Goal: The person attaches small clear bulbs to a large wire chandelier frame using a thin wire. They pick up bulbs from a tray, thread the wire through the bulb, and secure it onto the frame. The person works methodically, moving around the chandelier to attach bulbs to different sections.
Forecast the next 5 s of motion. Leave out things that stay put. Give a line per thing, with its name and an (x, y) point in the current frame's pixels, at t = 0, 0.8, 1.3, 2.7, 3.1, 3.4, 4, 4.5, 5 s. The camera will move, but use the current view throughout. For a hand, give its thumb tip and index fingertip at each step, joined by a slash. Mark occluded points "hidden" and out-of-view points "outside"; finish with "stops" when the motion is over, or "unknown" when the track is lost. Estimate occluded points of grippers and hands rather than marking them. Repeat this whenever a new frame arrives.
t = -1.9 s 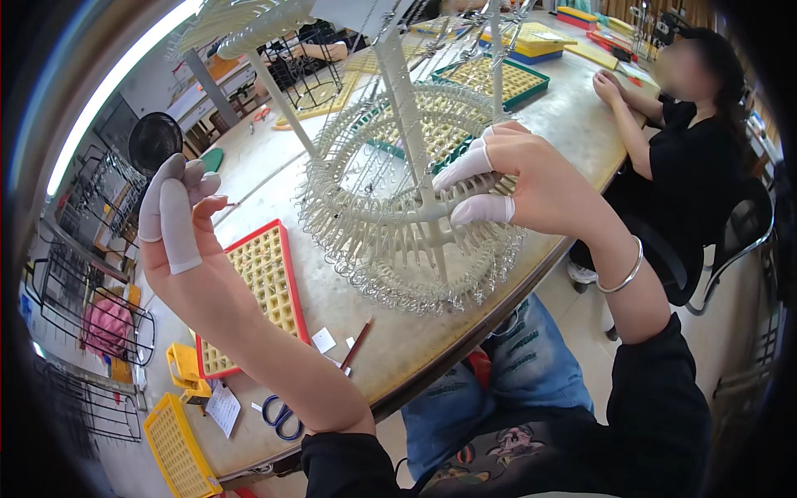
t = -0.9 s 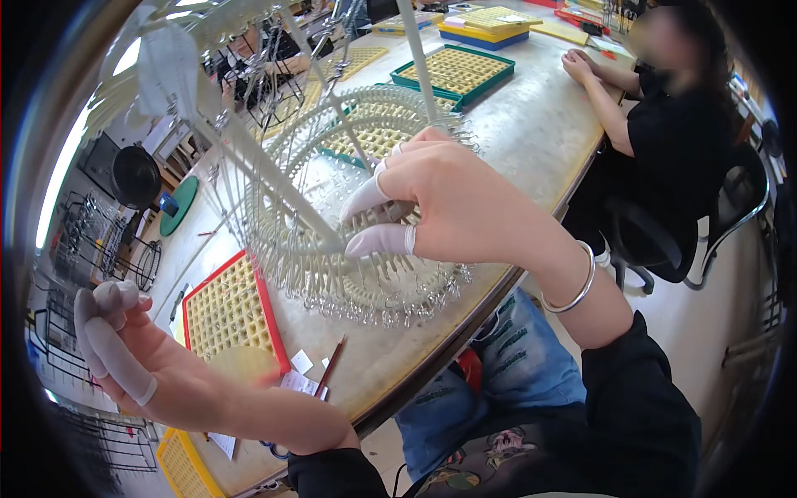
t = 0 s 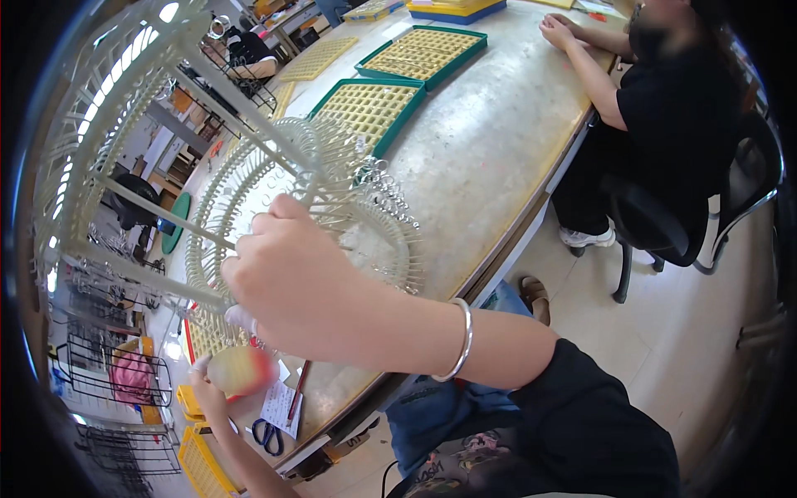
thin silver chain: hidden hidden hidden (236, 348) (158, 356) (164, 417) (311, 421) (199, 379) (320, 468)
left hand: (216, 366)/(207, 357) (232, 364)/(228, 363) (231, 362)/(228, 359) (238, 344)/(237, 347) (159, 361)/(159, 357) (153, 416)/(148, 413) (231, 413)/(245, 406) (165, 359)/(180, 360) (287, 464)/(282, 454)
right hand: (246, 313)/(264, 292) (249, 312)/(260, 289) (252, 308)/(256, 287) (452, 336)/(440, 326) (429, 356)/(416, 344) (309, 424)/(287, 401) (387, 433)/(385, 424) (447, 335)/(406, 326) (348, 466)/(328, 430)

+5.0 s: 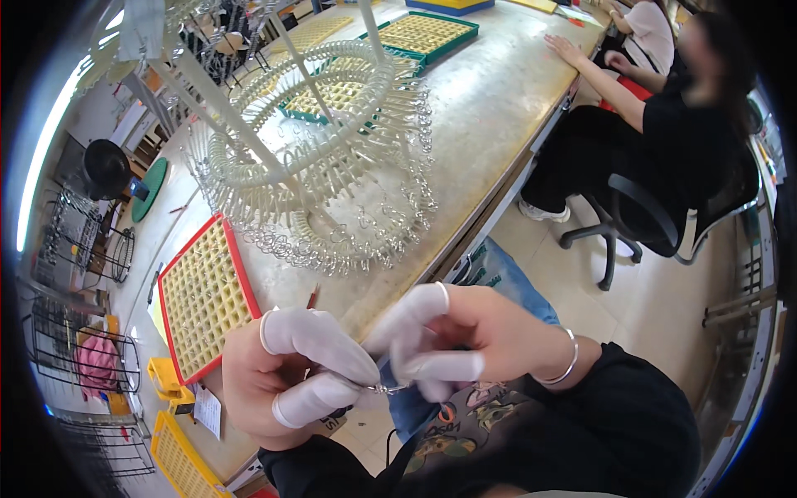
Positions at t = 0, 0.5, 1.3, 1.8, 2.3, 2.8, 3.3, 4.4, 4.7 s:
thin silver chain: (386, 388) (424, 313) (430, 305) (361, 329) (391, 322) (418, 314) (419, 323) (388, 341) (386, 343)
left hand: (347, 386)/(343, 367) (275, 353)/(279, 334) (176, 405)/(168, 390) (316, 331)/(319, 325) (365, 334)/(372, 318) (406, 324)/(401, 309) (405, 323)/(406, 314) (359, 339)/(355, 327) (358, 346)/(357, 331)
right hand: (416, 382)/(380, 345) (596, 254)/(589, 252) (610, 180)/(604, 171) (410, 306)/(387, 299) (430, 304)/(402, 267) (434, 315)/(401, 274) (428, 322)/(425, 316) (409, 333)/(410, 323) (408, 333)/(406, 325)

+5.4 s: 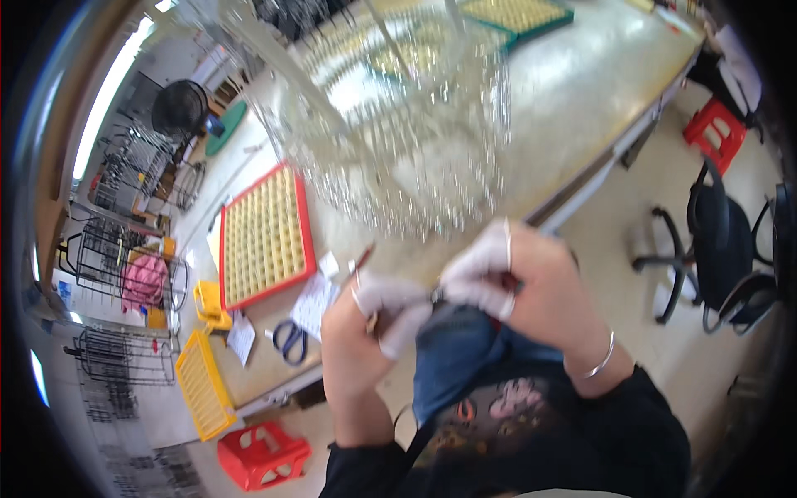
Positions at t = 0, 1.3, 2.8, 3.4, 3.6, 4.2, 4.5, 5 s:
white round hanging rack with hooks: (380, 87) (380, 87) (380, 87) (380, 87) (380, 87) (380, 87) (380, 87) (365, 80)
thin silver chain: (436, 296) (391, 182) (378, 40) (363, 43) (349, 46) (341, 68) (320, 89) (303, 158)
left hand: (419, 308)/(410, 295) (278, 281)/(270, 277) (371, 224)/(361, 219) (375, 221)/(366, 218) (355, 214)/(347, 211) (338, 201)/(332, 197) (325, 197)/(319, 194) (304, 188)/(300, 186)
right hand: (459, 289)/(461, 277) (562, 68)/(487, 53) outside outside outside (381, 2)/(369, 6) (362, 115)/(340, 72) (332, 152)/(316, 102)

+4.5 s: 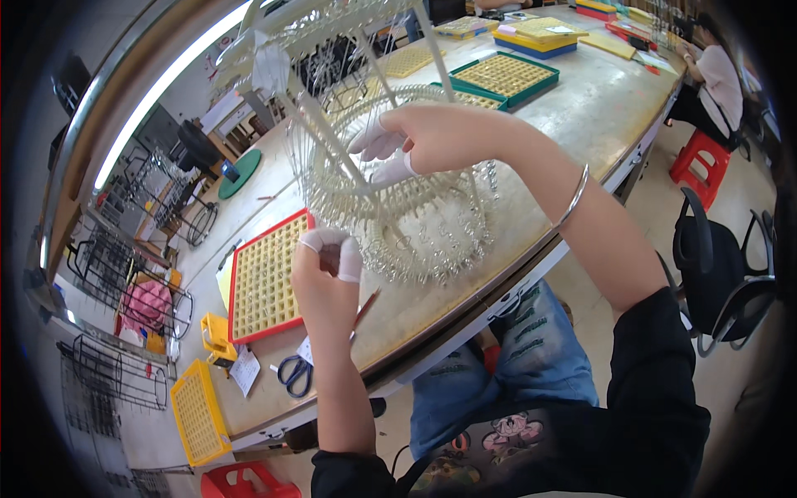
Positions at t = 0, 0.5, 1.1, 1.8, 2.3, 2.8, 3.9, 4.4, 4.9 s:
thin silver chain: (349, 156) (331, 210) (328, 217) (367, 177) (368, 152) (369, 152) (338, 160) (354, 158) (347, 151)
left hand: (347, 242)/(342, 240) (331, 234)/(326, 232) (326, 240)/(321, 234) (334, 287)/(329, 283) (330, 288)/(326, 282) (333, 288)/(329, 282) (325, 285)/(323, 279) stops
right hand: (382, 180)/(365, 144) (357, 206)/(341, 165) (359, 206)/(346, 164) (412, 74)/(404, 69) (423, 26)/(400, 32) (431, 31)/(408, 35) (385, 32)/(382, 42) (415, 22)/(432, 35) (401, 12)/(396, 30)

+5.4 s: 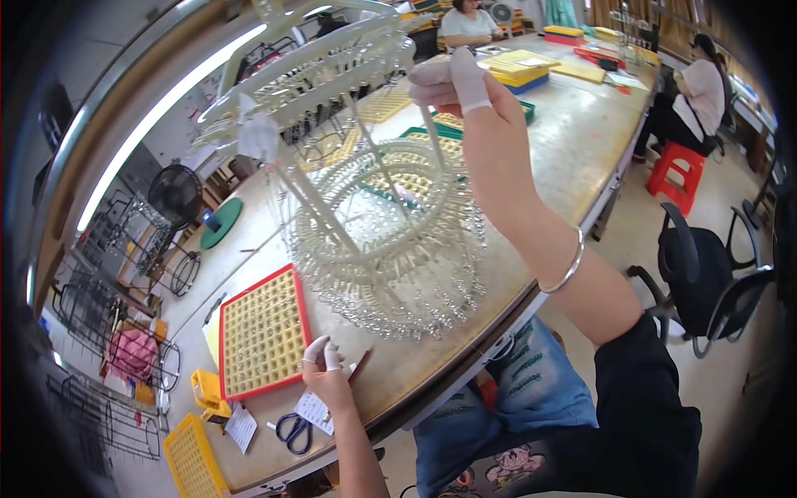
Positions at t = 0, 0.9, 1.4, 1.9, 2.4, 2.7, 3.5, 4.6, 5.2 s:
thin silver chain: (367, 218) (359, 211) (359, 227) (377, 230) (359, 149) (359, 150) hidden hidden hidden
thin silver chain: hidden hidden hidden hidden hidden hidden (245, 358) (239, 389) (462, 391)
left hand: (330, 347)/(326, 341) (332, 347)/(327, 341) (332, 347)/(327, 340) (332, 346)/(329, 340) (333, 346)/(330, 339) (333, 346)/(330, 340) (245, 360)/(243, 357) (225, 381)/(233, 367) (412, 372)/(407, 373)
right hand: (451, 62)/(418, 72) (419, 91)/(398, 90) (404, 138)/(399, 138) (391, 214)/(405, 222) (384, 165)/(369, 149) (374, 160)/(366, 150) (391, 234)/(390, 222) (429, 364)/(415, 325) (507, 394)/(500, 391)

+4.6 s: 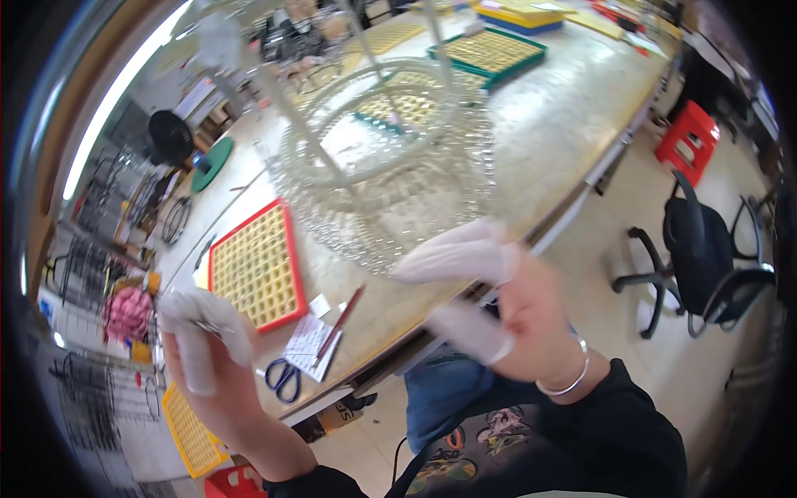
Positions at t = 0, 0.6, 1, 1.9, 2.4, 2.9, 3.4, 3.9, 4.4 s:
thin silver chain: (214, 329) (468, 339) (470, 336) (497, 287) (486, 286) (462, 295) (474, 283) (452, 289) (487, 342)
left hand: (199, 321)/(208, 303) (413, 312)/(408, 312) (336, 306)/(340, 314) (328, 344)/(330, 337) (274, 333)/(278, 329) (245, 332)/(251, 326) (286, 360)/(289, 352) (198, 364)/(198, 349) (218, 381)/(213, 365)
right hand: (435, 305)/(422, 254) (516, 346)/(508, 342) (584, 331)/(576, 327) (625, 223)/(621, 224) (623, 224)/(608, 218) (597, 252)/(578, 232) (647, 210)/(630, 183) (594, 235)/(591, 222) (631, 219)/(618, 196)

